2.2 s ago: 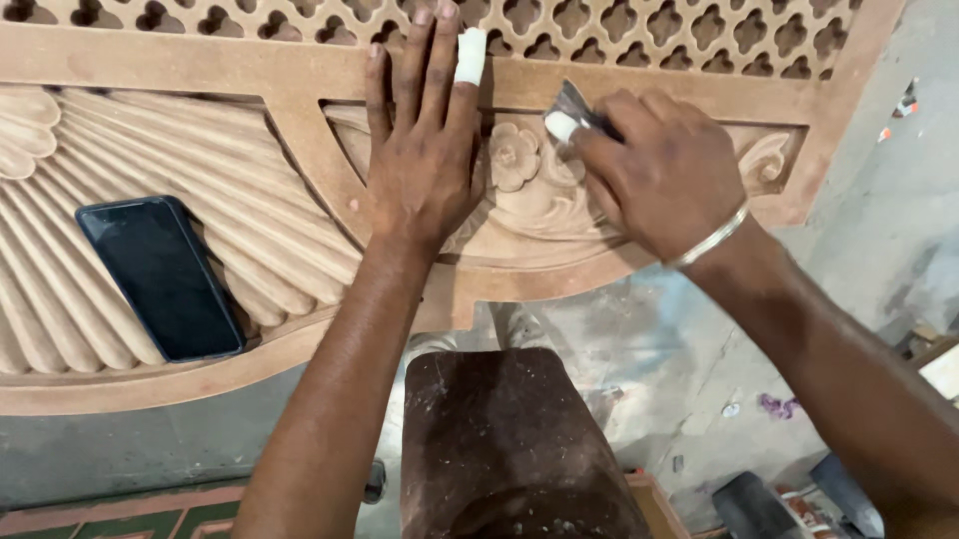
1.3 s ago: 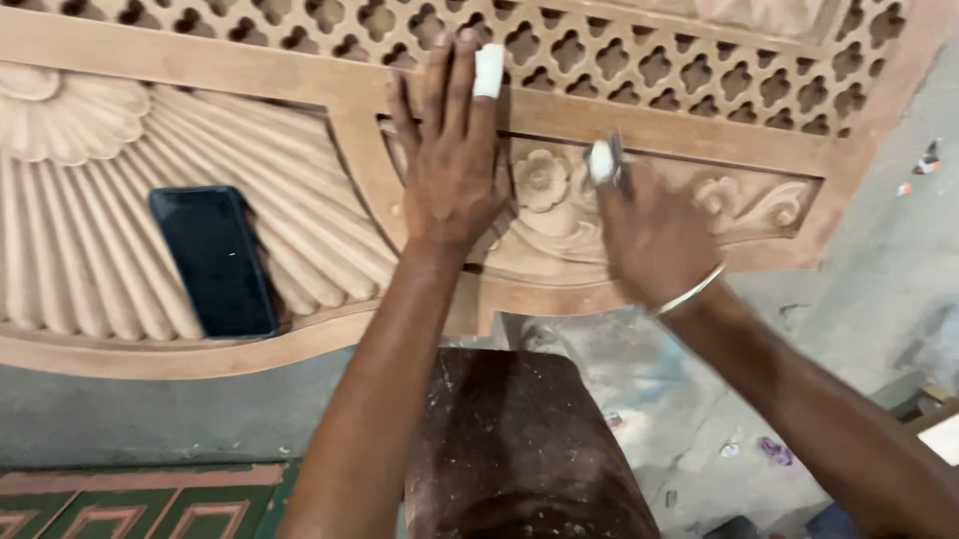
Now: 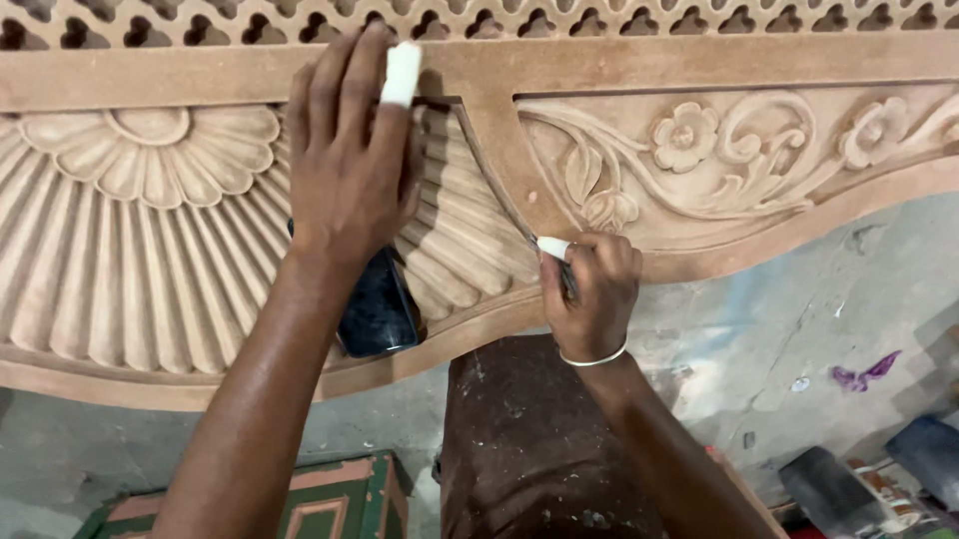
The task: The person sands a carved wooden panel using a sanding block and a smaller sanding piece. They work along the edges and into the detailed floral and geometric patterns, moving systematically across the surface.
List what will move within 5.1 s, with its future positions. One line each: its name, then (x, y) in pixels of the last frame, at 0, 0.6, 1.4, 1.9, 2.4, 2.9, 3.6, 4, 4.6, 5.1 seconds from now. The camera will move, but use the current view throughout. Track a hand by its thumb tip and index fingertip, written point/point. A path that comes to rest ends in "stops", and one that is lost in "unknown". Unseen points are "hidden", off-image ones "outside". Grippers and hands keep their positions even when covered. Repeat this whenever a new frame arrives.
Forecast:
black smartphone in blue case: (367, 296) (367, 296) (367, 296) (367, 296) (367, 296) (406, 293) (155, 171) (121, 187) stops
folded dark gray sandpaper: (560, 266) (539, 221) hidden hidden (566, 203) (536, 177) (491, 136) (495, 137) (505, 138) (487, 204)
left hand: (419, 126)/(400, 83) (471, 63)/outside (449, 39)/outside (448, 48)/outside (426, 82)/(411, 26) (456, 304)/(399, 248) (180, 224)/(47, 144) (400, 236)/(383, 162) (401, 217)/(379, 152) (398, 217)/(378, 156)
right hand: (547, 262)/(569, 259) (546, 236)/(562, 240) (523, 155)/(536, 161) (507, 135)/(525, 140) (573, 208)/(590, 210) (578, 222)/(585, 211) (514, 153)/(522, 137) (482, 137)/(487, 124) (493, 126)/(510, 125) (482, 145)/(486, 132)

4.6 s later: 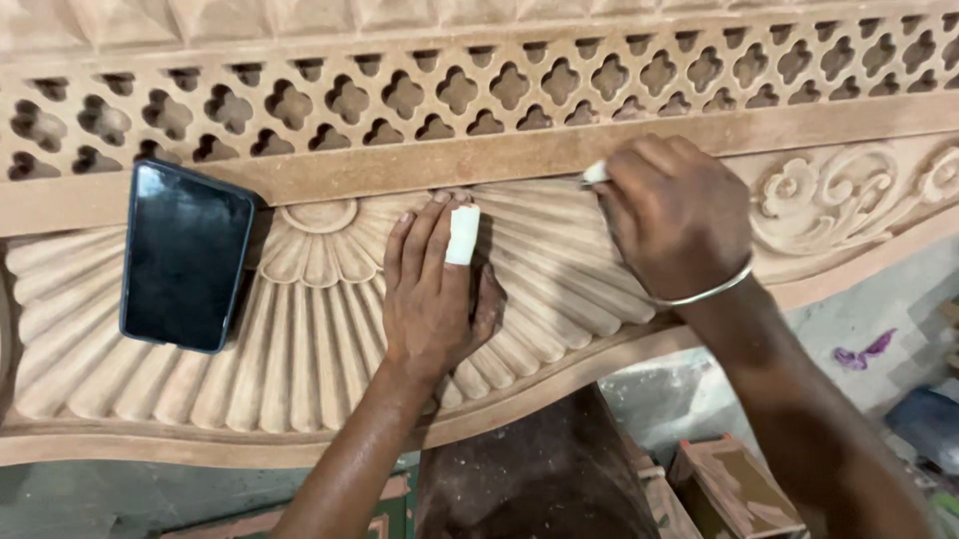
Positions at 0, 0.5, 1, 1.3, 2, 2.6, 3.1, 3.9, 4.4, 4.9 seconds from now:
folded dark gray sandpaper: (587, 183) (568, 245) (552, 296) (545, 299) (647, 327) (677, 297) (676, 291) (690, 284) (659, 264) (660, 278)
left hand: (480, 260)/(460, 203) (479, 261)/(460, 208) (529, 297)/(513, 269) (545, 293)/(535, 266) (645, 336)/(638, 326) (668, 317)/(672, 297) (673, 305)/(671, 291) (670, 301)/(680, 286) (644, 277)/(655, 266) (644, 298)/(647, 293)
right hand: (575, 173)/(593, 170) (564, 191)/(570, 180) (578, 320)/(586, 296) (556, 346)/(566, 319) (777, 268)/(765, 265) (758, 253)/(754, 247) (746, 253)/(746, 245) (747, 250)/(743, 246) stops

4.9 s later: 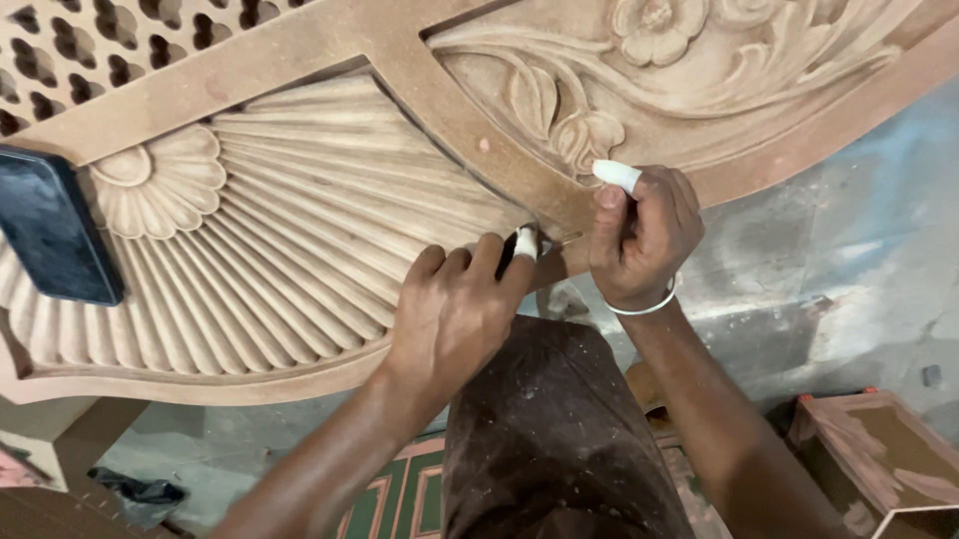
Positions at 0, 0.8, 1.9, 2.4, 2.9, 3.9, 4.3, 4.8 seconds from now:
folded dark gray sandpaper: (520, 246) (462, 308) (341, 362) hidden hidden (206, 395) (217, 392) (240, 364)
left hand: (494, 278)/(502, 270) (467, 310)/(466, 306) (338, 388)/(335, 372) (369, 388)/(367, 361) (264, 417)/(265, 392) (205, 408)/(209, 390) (276, 379)/(269, 336) (273, 347)/(258, 303)
right hand: (609, 176)/(615, 174) (618, 178)/(616, 176) (646, 159)/(629, 154) (394, 295)/(408, 285) (226, 337)/(242, 316) (234, 310)/(256, 306) (163, 436)/(169, 364) (222, 391)/(235, 361)

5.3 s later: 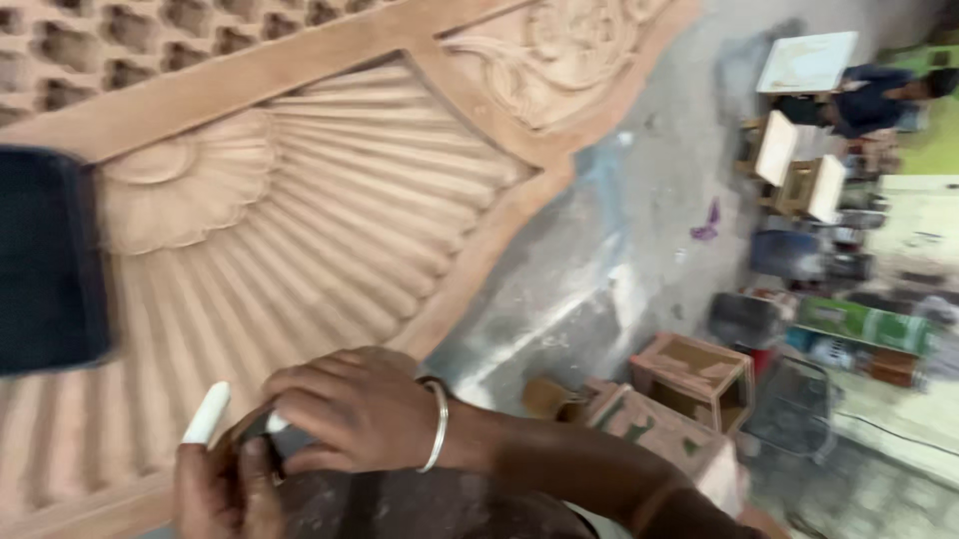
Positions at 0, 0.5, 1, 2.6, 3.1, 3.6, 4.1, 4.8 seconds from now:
folded dark gray sandpaper: (270, 437) (204, 420) (43, 487) (141, 397) (160, 365) outside outside outside
left hand: (254, 440)/(224, 399) outside outside unknown
right hand: (294, 470)/(298, 412) (199, 438)/(197, 409) (62, 487)/(72, 469) (170, 406)/(161, 387) (147, 383)/(139, 363) outside outside outside

